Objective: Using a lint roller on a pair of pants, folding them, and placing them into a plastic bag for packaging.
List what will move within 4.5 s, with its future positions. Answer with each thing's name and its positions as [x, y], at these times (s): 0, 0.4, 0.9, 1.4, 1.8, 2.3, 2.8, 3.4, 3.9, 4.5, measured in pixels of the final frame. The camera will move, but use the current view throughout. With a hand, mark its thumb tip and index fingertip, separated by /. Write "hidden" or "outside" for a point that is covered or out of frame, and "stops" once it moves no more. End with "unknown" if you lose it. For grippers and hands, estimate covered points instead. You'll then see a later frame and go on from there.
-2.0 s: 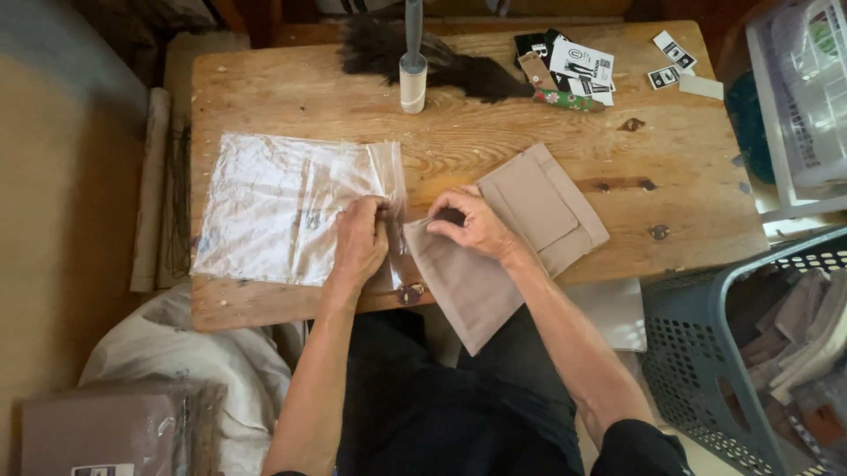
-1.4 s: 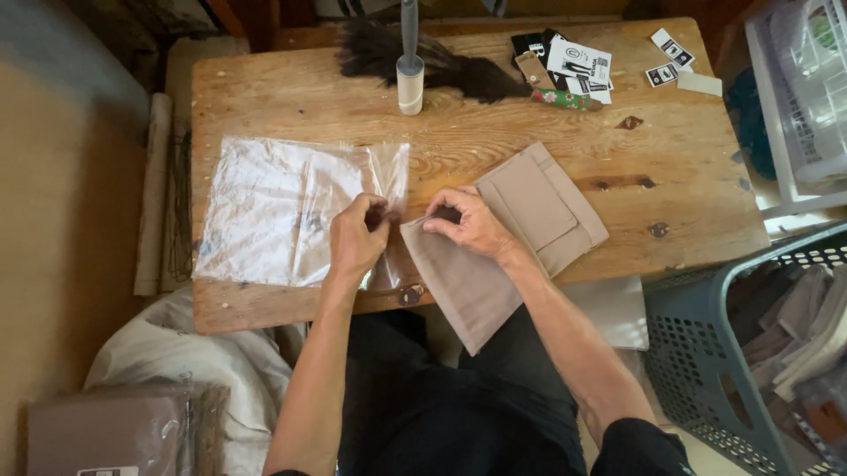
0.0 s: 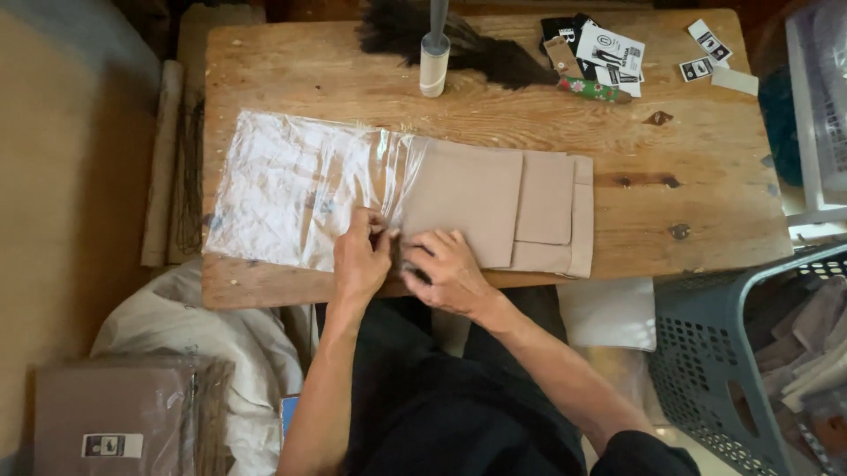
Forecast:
folded beige pants: [495, 209] [497, 208] [495, 206] [499, 207] [499, 207] [488, 209] [470, 207] [466, 205] stops
clear plastic bag: [312, 193] [311, 194] [312, 192] [315, 190] [317, 193] [316, 193] [308, 192] [310, 190] [322, 191] [334, 178]
left hand: [393, 232]/[385, 220] [390, 239]/[402, 226] [406, 265]/[397, 232] [402, 265]/[385, 234] [405, 266]/[397, 249] [408, 270]/[400, 254] [379, 260]/[375, 244] [384, 264]/[355, 272] [390, 239]/[370, 242] [386, 233]/[373, 238]
right hand: [397, 274]/[404, 258] [412, 242]/[411, 235] [432, 228]/[427, 227] [405, 249]/[410, 253] [413, 259]/[408, 261] [439, 175]/[438, 142] [416, 154]/[405, 130] [419, 155]/[412, 126] [420, 154]/[417, 133] [446, 163]/[446, 124]

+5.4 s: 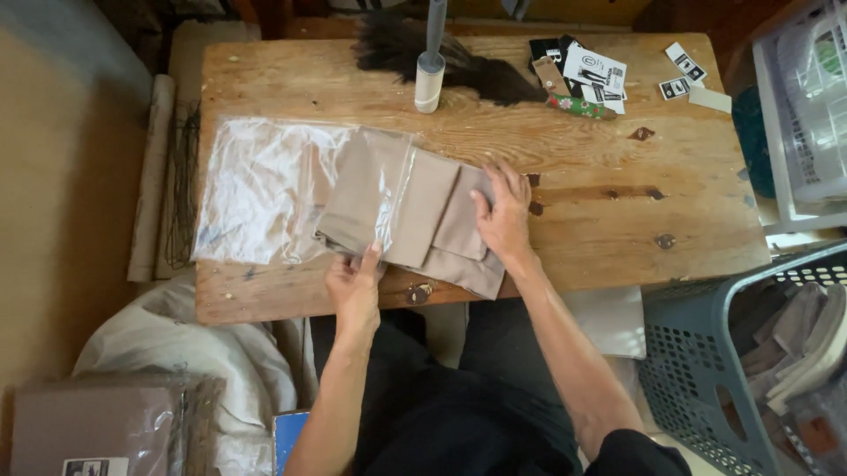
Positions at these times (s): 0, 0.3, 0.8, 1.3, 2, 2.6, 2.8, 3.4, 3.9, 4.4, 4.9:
folded beige pants: [421, 212] [417, 209] [414, 213] [423, 208] [354, 197] [328, 191] [335, 196] [393, 228] [389, 218] stops
clear plastic bag: [306, 194] [302, 198] [308, 178] [314, 187] [320, 191] [304, 186] [313, 193] [387, 229] stops
left hand: [385, 236]/[373, 244] [378, 238]/[368, 244] [380, 240]/[367, 246] [394, 248]/[381, 249] [394, 254]/[383, 261] [395, 249]/[383, 248] [413, 248]/[402, 248] [435, 284]/[426, 280] [361, 265]/[351, 270] stops
right hand: [471, 192]/[483, 164] [428, 164]/[423, 142] [421, 152]/[421, 150] [503, 204]/[522, 192] [416, 221]/[437, 197] [396, 204]/[413, 187] [409, 212]/[429, 189] [472, 231]/[502, 210] [483, 201]/[500, 193] [486, 183]/[499, 167] [487, 173]/[497, 157]

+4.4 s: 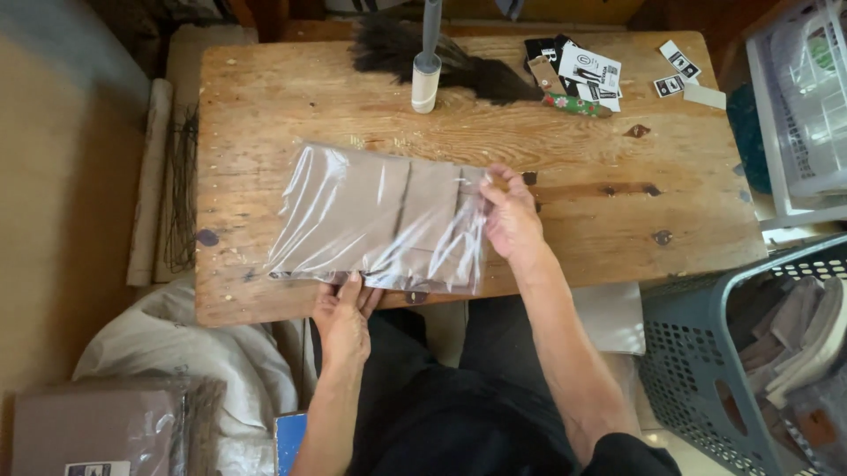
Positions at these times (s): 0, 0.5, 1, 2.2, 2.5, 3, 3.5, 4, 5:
folded beige pants: [384, 219] [383, 222] [381, 222] [382, 216] [382, 216] [383, 212] [381, 215] [386, 218] [408, 208]
clear plastic bag: [381, 219] [383, 222] [381, 223] [384, 218] [382, 219] [383, 215] [381, 217] [386, 221] [404, 208]
left hand: [358, 268]/[347, 268] [357, 265]/[348, 267] [358, 273]/[348, 277] [371, 265]/[355, 264] [335, 261]/[297, 253] [363, 184]/[353, 152] [387, 213]/[354, 151] [375, 248]/[339, 195] [376, 227]/[354, 188]
right hand: [481, 182]/[494, 165] [483, 172]/[492, 156] [485, 195]/[499, 177] [492, 203]/[513, 174] [425, 179]/[437, 154] [359, 211]/[372, 166] [398, 220]/[423, 175] [398, 220]/[420, 177] [433, 260]/[425, 250]

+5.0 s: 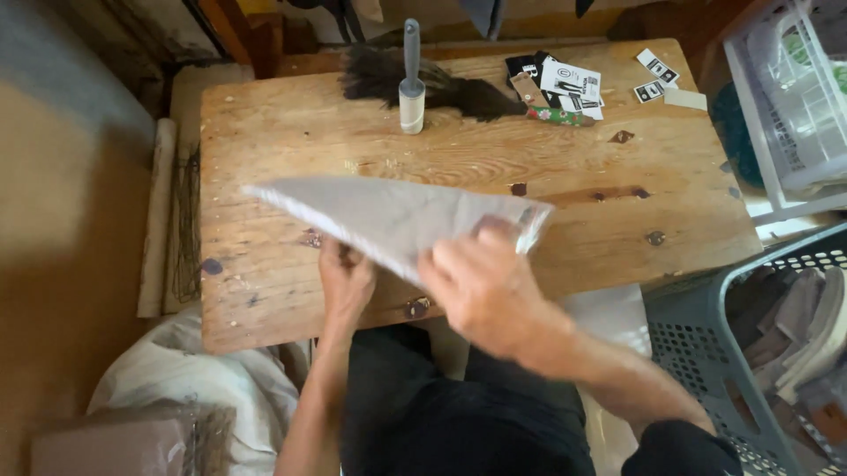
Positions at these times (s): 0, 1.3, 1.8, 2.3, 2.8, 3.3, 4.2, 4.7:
folded beige pants: [404, 225] [445, 220] [446, 216] [441, 210] [434, 194] [438, 203] stops
clear plastic bag: [400, 225] [445, 222] [446, 219] [441, 213] [434, 196] [438, 207] stops
left hand: [376, 245]/[352, 209] [396, 186]/[358, 157] [438, 265]/[427, 227] [448, 293]/[433, 242] [443, 277]/[429, 227] [434, 310]/[428, 266] [429, 196]/[414, 162] [420, 201]/[410, 160]
right hand: [428, 273]/[420, 264] [484, 172]/[500, 159] [452, 213]/[467, 181] [439, 195]/[453, 160] [431, 183]/[446, 148] [453, 247]/[466, 203] [420, 180]/[436, 149] [438, 225]/[454, 185]

